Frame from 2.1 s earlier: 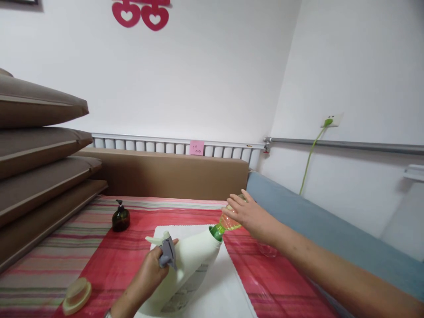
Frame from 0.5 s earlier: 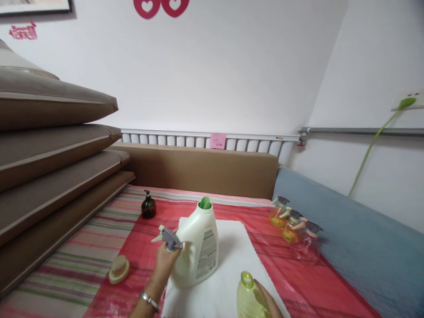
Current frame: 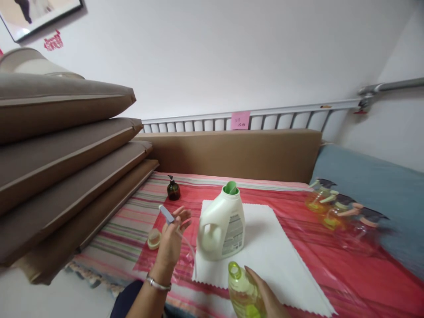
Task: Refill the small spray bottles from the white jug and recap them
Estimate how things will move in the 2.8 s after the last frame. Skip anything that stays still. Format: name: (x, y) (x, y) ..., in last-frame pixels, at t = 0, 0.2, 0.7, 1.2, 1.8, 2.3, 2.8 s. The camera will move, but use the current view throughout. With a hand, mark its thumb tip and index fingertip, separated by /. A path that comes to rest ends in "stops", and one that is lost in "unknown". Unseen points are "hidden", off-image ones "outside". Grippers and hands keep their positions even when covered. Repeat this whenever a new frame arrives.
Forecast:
yellow-green clear bottle: (244, 294) (227, 299) (221, 295) (220, 286) (219, 299) (215, 293) (209, 291)
gray spray head with green trigger: (168, 216) (156, 212) (154, 218) (182, 240) (183, 236) (172, 231) (169, 230)
left hand: (179, 216)/(183, 208) (169, 212)/(174, 200) (168, 216)/(174, 202) (196, 242)/(209, 234) (201, 240)/(204, 258) (191, 231)/(195, 247) (189, 232)/(192, 245)
right hand: (250, 314)/(245, 268) outside/(227, 274) outside/(223, 267) (223, 312)/(219, 257) outside/(217, 263) (239, 284)/(214, 268) (234, 308)/(209, 270)

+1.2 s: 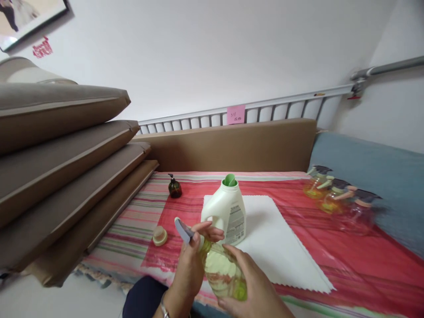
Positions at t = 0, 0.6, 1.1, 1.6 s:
yellow-green clear bottle: (224, 272) (223, 284) (219, 278) (213, 277)
gray spray head with green trigger: (185, 232) (186, 229) (175, 225) (172, 224)
left hand: (198, 233)/(210, 225) (203, 231)/(206, 247) (193, 224)/(197, 238) (190, 224)/(194, 236)
right hand: (228, 296)/(222, 247) (238, 304)/(220, 252) (241, 269)/(217, 256) (237, 290)/(213, 259)

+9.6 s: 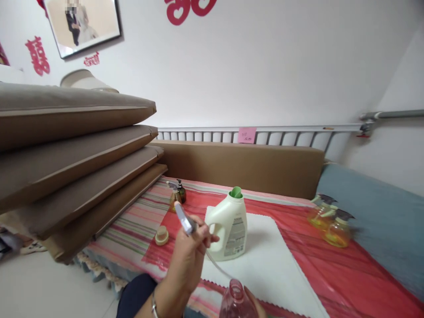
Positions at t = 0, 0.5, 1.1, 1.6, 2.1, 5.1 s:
white detergent jug: (229, 228) (228, 229) (237, 237) (239, 238) (240, 237) (232, 227)
pink clear bottle: hidden hidden (318, 263) (302, 212) (296, 206) (232, 293)
gray spray head with pink trigger: (185, 221) (206, 216) (214, 220) (219, 220) (221, 219) (169, 207)
left hand: (205, 223)/(200, 225) (216, 224)/(214, 213) (222, 230)/(222, 213) (225, 229)/(228, 214) (225, 228)/(229, 214) (187, 208)/(184, 198)

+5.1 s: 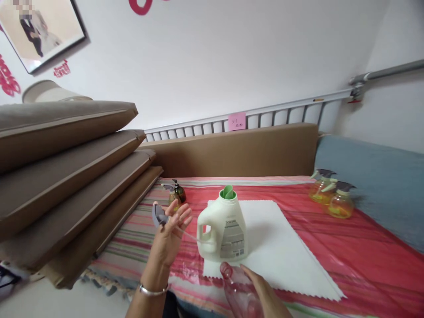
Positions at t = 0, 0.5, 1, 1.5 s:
pink clear bottle: (240, 291) (242, 294) (232, 293) (229, 296)
gray spray head with pink trigger: (160, 216) (168, 216) (201, 236) (193, 232)
left hand: (178, 213)/(175, 201) (189, 220)/(188, 204) (220, 248)/(225, 241) (205, 236)/(218, 232)
right hand: outside/(241, 267) outside/(240, 266) outside/(231, 260) outside/(229, 264)

